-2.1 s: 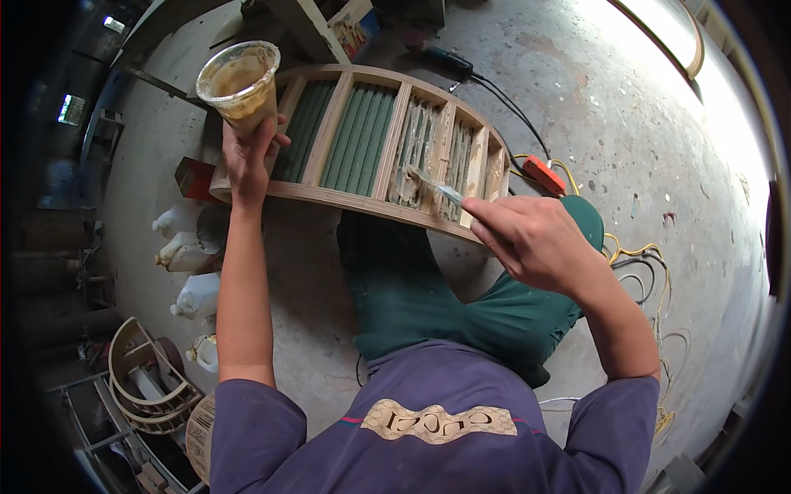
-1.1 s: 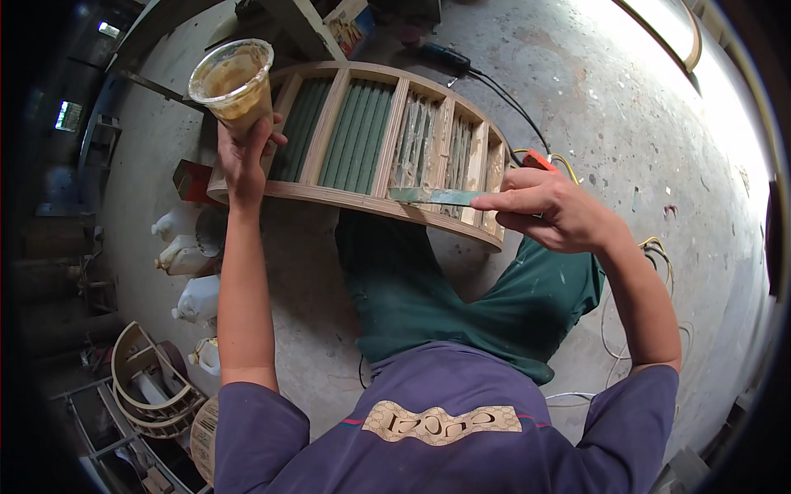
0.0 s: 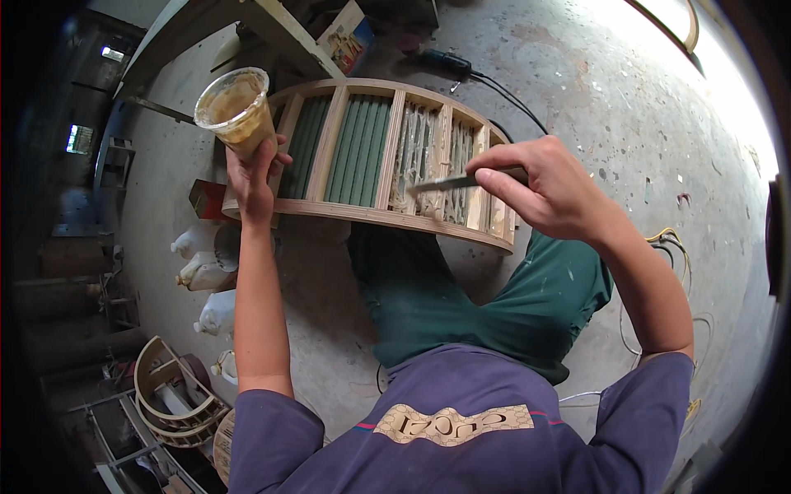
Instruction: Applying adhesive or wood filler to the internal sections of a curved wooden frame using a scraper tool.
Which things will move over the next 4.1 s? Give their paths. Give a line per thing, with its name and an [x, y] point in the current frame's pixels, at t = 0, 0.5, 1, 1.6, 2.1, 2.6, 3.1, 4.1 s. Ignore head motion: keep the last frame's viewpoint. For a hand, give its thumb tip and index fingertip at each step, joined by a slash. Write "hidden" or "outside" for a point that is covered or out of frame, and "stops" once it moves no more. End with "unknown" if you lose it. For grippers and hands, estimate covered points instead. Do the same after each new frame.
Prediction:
long green scraper blade: [465, 182] [480, 180] [478, 207] [463, 219] [475, 136] [441, 201] [441, 183] [445, 111]
right hand: [484, 184]/[478, 176] [503, 157]/[496, 171] [530, 190]/[513, 198] [513, 216]/[494, 217] [507, 154]/[494, 142] [465, 238]/[454, 213] [457, 221]/[450, 200] [454, 114]/[458, 105]

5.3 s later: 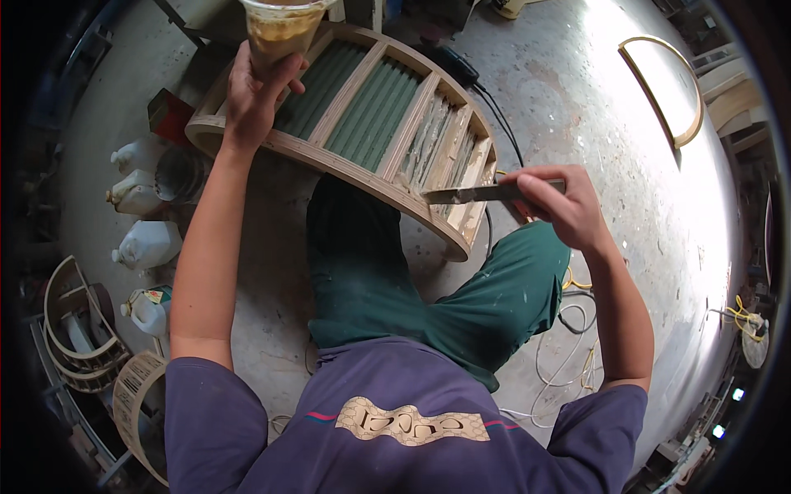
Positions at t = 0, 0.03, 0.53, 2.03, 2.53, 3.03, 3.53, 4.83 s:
clear plastic cup of filler: [282, 27] [282, 28] [276, 16] [271, 17] [255, 28] [261, 61] [280, 88] [278, 65]
long green scraper blade: [488, 193] [491, 191] [476, 212] [462, 199] [468, 212] [485, 193] [478, 201] [440, 230]
left hand: [296, 58]/[288, 45] [296, 58]/[288, 45] [292, 57]/[287, 45] [285, 57]/[285, 46] [277, 70]/[278, 54] [285, 100]/[290, 80] [287, 130]/[283, 98] [291, 95]/[293, 79]
right hand: [524, 180]/[507, 186] [524, 179]/[507, 186] [526, 210]/[504, 210] [509, 240]/[491, 220] [523, 259]/[506, 228] [519, 223]/[506, 199] [513, 215]/[497, 210] [470, 269]/[453, 262]

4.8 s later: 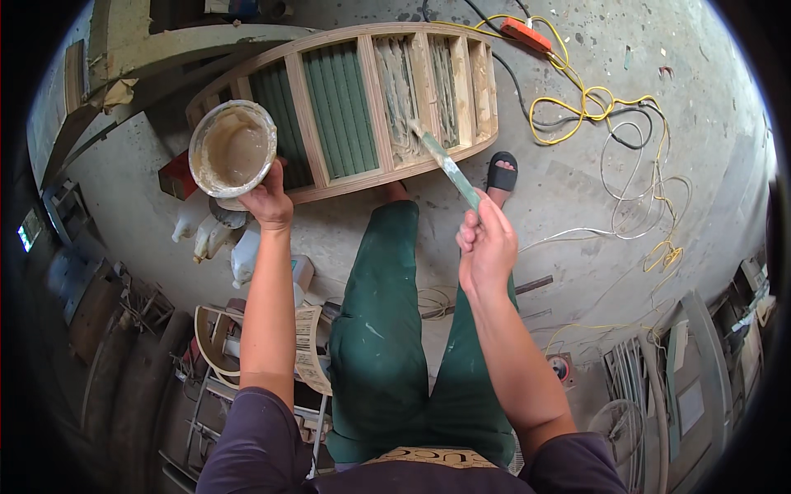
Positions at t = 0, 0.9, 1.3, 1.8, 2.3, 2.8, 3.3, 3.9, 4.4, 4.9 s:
clear plastic cup of filler: [235, 149] [246, 154] [258, 151] [266, 144] [264, 142] [266, 144] [245, 149] [236, 148] [227, 149] [216, 155]
long green scraper blade: [451, 169] [433, 92] [422, 118] [341, 97] [340, 100] [349, 101] [485, 147] [451, 172] [479, 159] [476, 144]
left hand: [268, 159]/[254, 140] [283, 167]/[260, 145] [296, 171]/[276, 149] [301, 171]/[279, 146] [299, 172]/[275, 145] [301, 168]/[271, 142] [284, 166]/[252, 144] [275, 161]/[245, 143] [266, 159]/[251, 138] [260, 161]/[240, 139]
right hand: [486, 199]/[473, 188] [474, 133]/[459, 124] [478, 169]/[460, 145] [373, 164]/[360, 128] [374, 170]/[362, 133] [388, 175]/[378, 136] [521, 165]/[512, 152] [471, 191]/[468, 173] [514, 157]/[501, 158] [505, 143]/[494, 142]

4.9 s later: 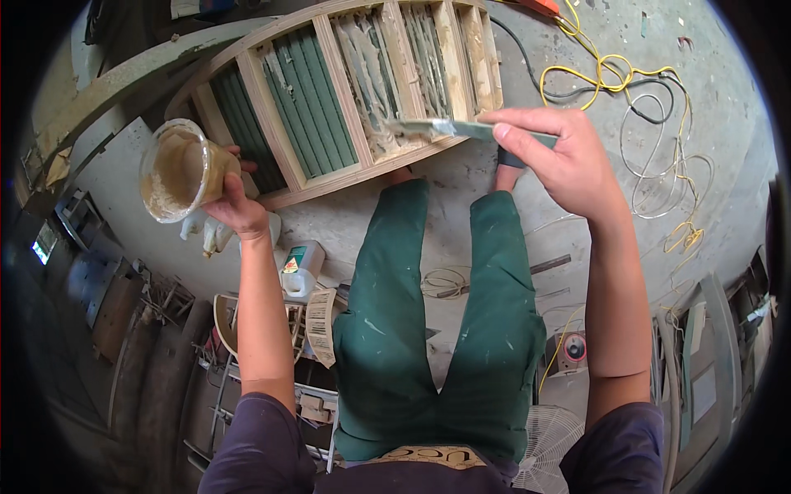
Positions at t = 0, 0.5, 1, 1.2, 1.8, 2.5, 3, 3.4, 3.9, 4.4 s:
long green scraper blade: [467, 128] [376, 62] [414, 179] [412, 169] [468, 101] [399, 84] [393, 48] [428, 111] [433, 41] [444, 101]
right hand: [502, 128]/[491, 125] [399, 113]/[393, 81] [451, 231]/[434, 203] [446, 203]/[439, 177] [508, 111]/[493, 102] [440, 115]/[433, 93] [431, 61]/[431, 45] [461, 116]/[458, 96] [448, 23]/[449, 20] [459, 83]/[459, 83]

